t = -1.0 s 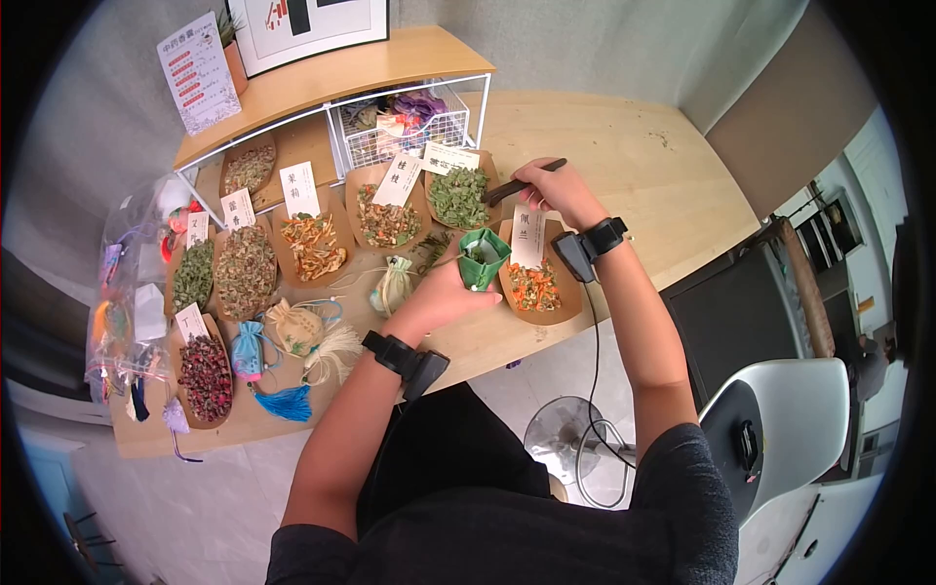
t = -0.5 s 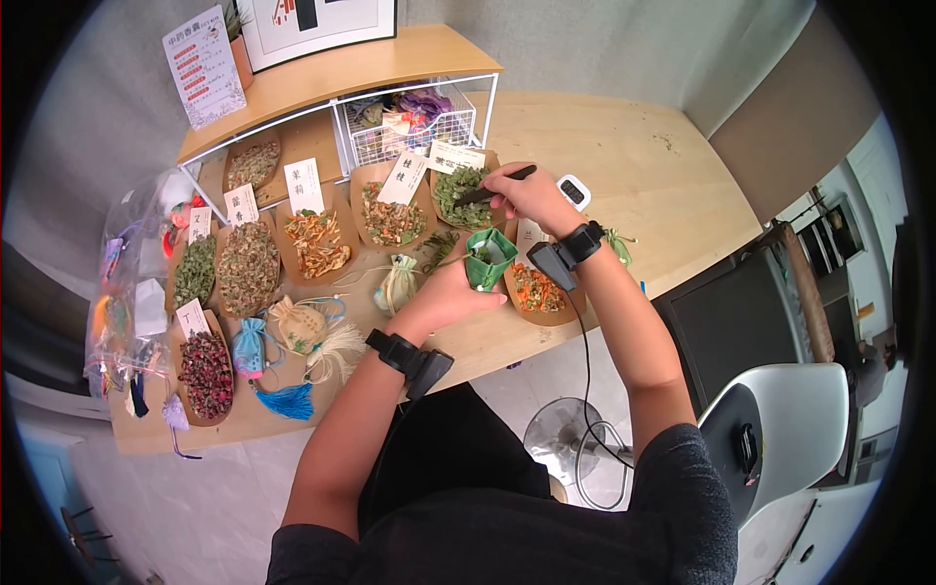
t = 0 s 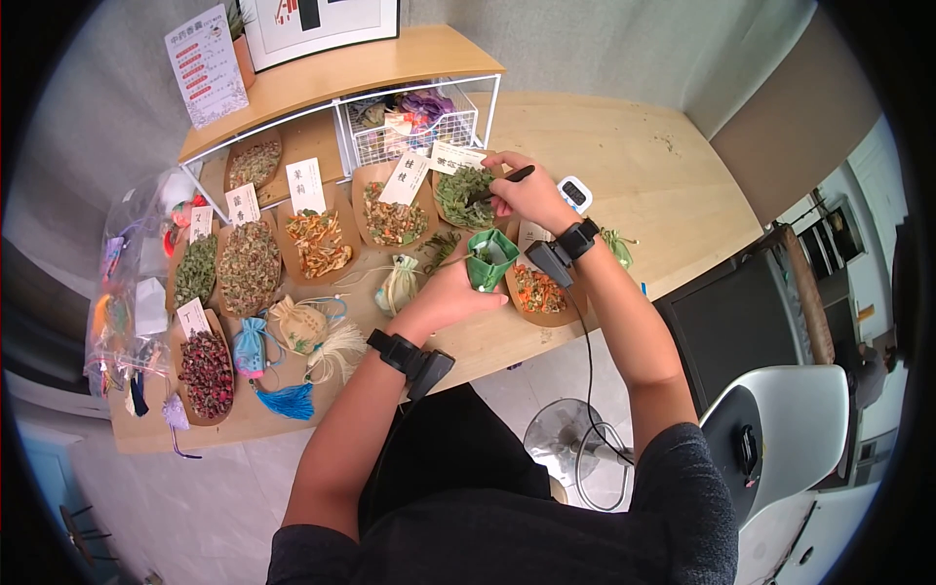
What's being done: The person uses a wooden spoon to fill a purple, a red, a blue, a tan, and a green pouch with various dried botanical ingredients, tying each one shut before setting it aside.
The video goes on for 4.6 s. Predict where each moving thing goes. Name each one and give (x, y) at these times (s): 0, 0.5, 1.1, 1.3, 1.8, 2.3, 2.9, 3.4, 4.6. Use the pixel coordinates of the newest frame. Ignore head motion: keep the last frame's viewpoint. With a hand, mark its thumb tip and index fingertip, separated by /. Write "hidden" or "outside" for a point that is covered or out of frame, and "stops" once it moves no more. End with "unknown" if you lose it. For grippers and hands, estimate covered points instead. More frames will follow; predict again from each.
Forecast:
dark wooden spoon: (500, 184) (524, 154) (546, 176) (536, 165) (497, 175) (514, 165) (522, 212) (579, 199) (567, 234)
left hand: (505, 299)/(498, 281) (502, 290)/(491, 242) (502, 290)/(491, 242) (504, 293)/(493, 245) (502, 292)/(492, 248) (501, 291)/(491, 239) (502, 286)/(490, 253) (500, 287)/(487, 238) (501, 287)/(491, 234)
right hand: (494, 183)/(483, 169) (524, 152)/(510, 130) (543, 169)/(531, 178) (538, 151)/(529, 165) (494, 165)/(486, 173) (511, 160)/(498, 152) (522, 209)/(509, 211) (594, 186)/(585, 193) (585, 234)/(580, 203)

